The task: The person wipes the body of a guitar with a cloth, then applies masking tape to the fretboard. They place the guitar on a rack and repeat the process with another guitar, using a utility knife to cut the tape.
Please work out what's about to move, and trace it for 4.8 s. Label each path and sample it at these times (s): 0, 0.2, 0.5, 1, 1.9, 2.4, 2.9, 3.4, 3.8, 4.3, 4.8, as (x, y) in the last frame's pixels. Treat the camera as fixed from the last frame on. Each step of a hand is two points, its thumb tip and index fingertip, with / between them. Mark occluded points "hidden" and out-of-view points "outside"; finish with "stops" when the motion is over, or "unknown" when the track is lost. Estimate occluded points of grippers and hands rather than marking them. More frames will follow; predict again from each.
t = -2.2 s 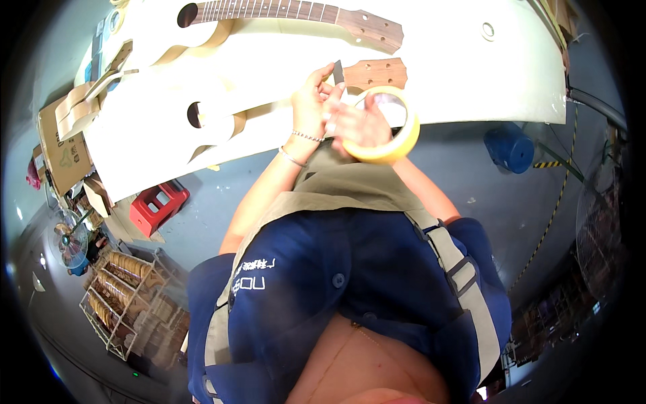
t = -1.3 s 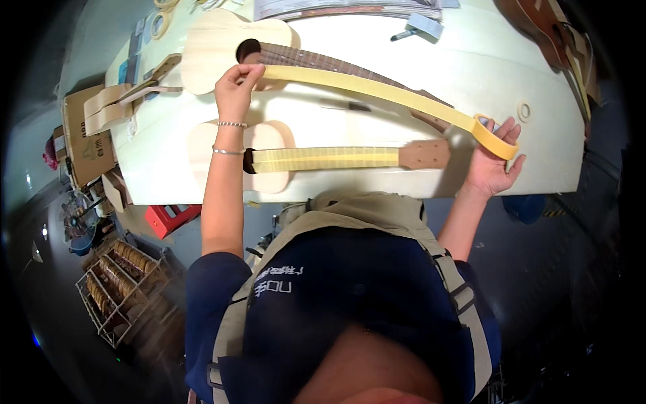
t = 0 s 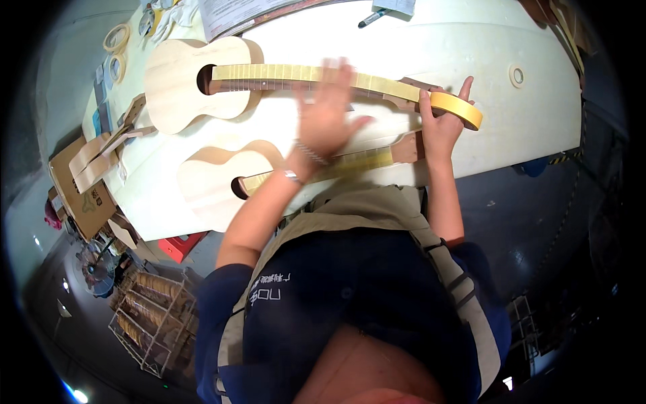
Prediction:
yellow masking tape roll: (456, 109) (455, 110) (454, 111) (452, 112) (473, 113) (457, 107) (452, 106) (447, 104) (445, 105) (407, 104) (458, 35)
knife blade with white wrapped handle: (327, 107) (327, 107) (341, 116) (370, 93) (357, 116) (357, 116) (357, 116) (357, 116) (371, 94) (372, 83) (356, 115)
left hand: (364, 115)/(348, 70) (381, 138)/(388, 116) (339, 114)/(334, 101) (377, 100)/(372, 70) (238, 92)/(234, 94) (227, 78)/(219, 76) (274, 105)/(239, 67) (358, 123)/(359, 116) (377, 98)/(370, 74) (374, 100)/(371, 74) (357, 82)/(360, 46)
right hand: (423, 93)/(451, 80) (423, 92)/(427, 86) (422, 93)/(424, 87) (413, 98)/(429, 80) (500, 120)/(498, 99) (420, 95)/(470, 72) (416, 94)/(464, 73) (412, 92)/(432, 77) (411, 92)/(437, 72) (389, 109)/(395, 86) (391, 69)/(393, 52)

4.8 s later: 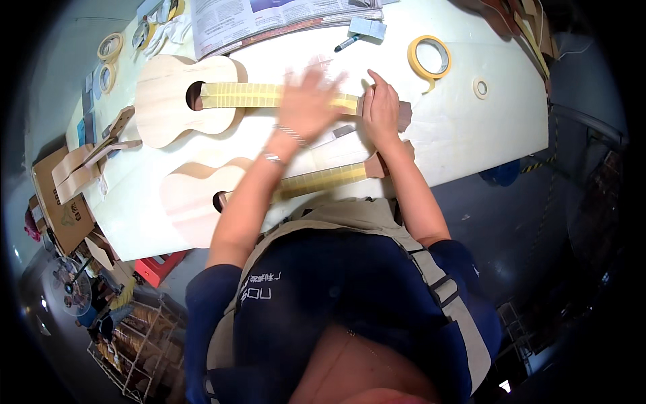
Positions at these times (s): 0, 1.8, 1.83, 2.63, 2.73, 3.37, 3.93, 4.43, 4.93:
unfinished pale wooden ukulele: (288, 187) (288, 187) (288, 187) (288, 187) (288, 187) (262, 180) (258, 182) (260, 180) (252, 187)
small blue-grey sanding block: (367, 29) (269, 59) (286, 59) (286, 87) (254, 157) (233, 187) (258, 163) (286, 163) (288, 161)
small yellow tape scrap: hidden hidden hidden (179, 114) (171, 152) (192, 208) (222, 198) (232, 200) (236, 241)
left hand: (334, 103)/(337, 68) (203, 88)/(200, 84) (209, 85)/(209, 84) (187, 110)/(188, 108) (181, 147)/(182, 143) (198, 197)/(203, 189) (227, 187)/(229, 184) (229, 185)/(230, 186) (235, 231)/(223, 229)
right hand: (365, 90)/(367, 74) (268, 72)/(260, 63) (288, 69)/(280, 59) (293, 103)/(280, 92) (271, 162)/(251, 155) (247, 186)/(234, 185) (267, 169)/(254, 165) (297, 165)/(286, 159) (297, 162)/(287, 156)

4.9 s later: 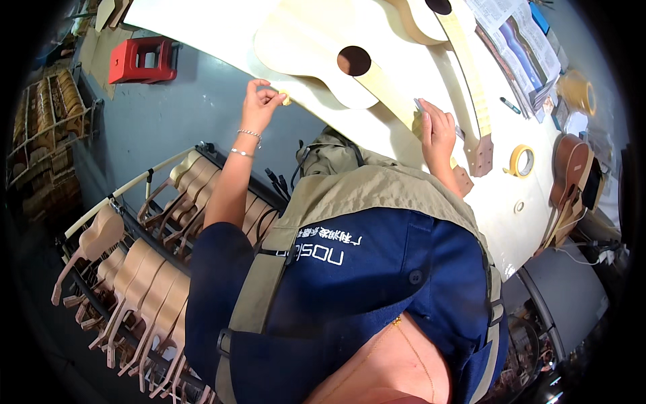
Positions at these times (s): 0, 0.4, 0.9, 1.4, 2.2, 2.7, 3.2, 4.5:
unfinished pale wooden ukulele: (454, 30) (454, 30) (431, 27) (444, 45) (467, 36) (442, 35) stops
small blue-grey sanding block: (419, 105) (498, 113) (515, 127) stops
newspaper sheet with colour photo: (515, 50) (515, 50) (520, 38) (527, 40) (492, 128) (416, 4) (419, 3) (433, 5)
left hand: (283, 92)/(271, 80) (271, 57)/(260, 57) (512, 70)/(518, 67) (511, 48)/(507, 43) (455, 134)/(480, 112) outside (417, 0)/outside (413, 8)/(418, 7)
right hand: (425, 113)/(422, 102) (497, 124)/(501, 111) (475, 127)/(483, 122) (478, 129)/(483, 123) (470, 100)/(452, 88) (472, 86)/(471, 83) (470, 83)/(467, 86) (468, 81)/(467, 86)

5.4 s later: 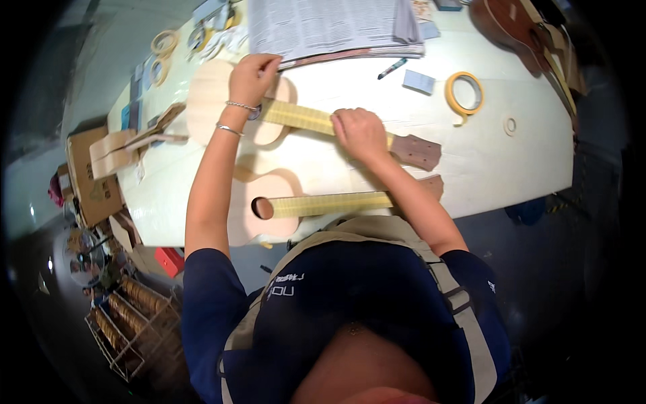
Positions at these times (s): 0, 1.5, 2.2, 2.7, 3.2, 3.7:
unfinished pale wooden ukulele: (298, 206) (298, 206) (298, 206) (298, 195) (300, 193) (297, 198)
newspaper sheet with dense text: (328, 28) (231, 19) (338, 254) (247, 232) (253, 218) (258, 236)
left hand: (281, 64)/(282, 60) (206, 3)/outside (356, 243)/(345, 223) (266, 202)/(238, 176) (259, 196)/(256, 162) (271, 218)/(267, 200)
right hand: (334, 120)/(341, 122) (369, 64)/(369, 42) (336, 221)/(323, 218) (346, 170)/(347, 164) stops

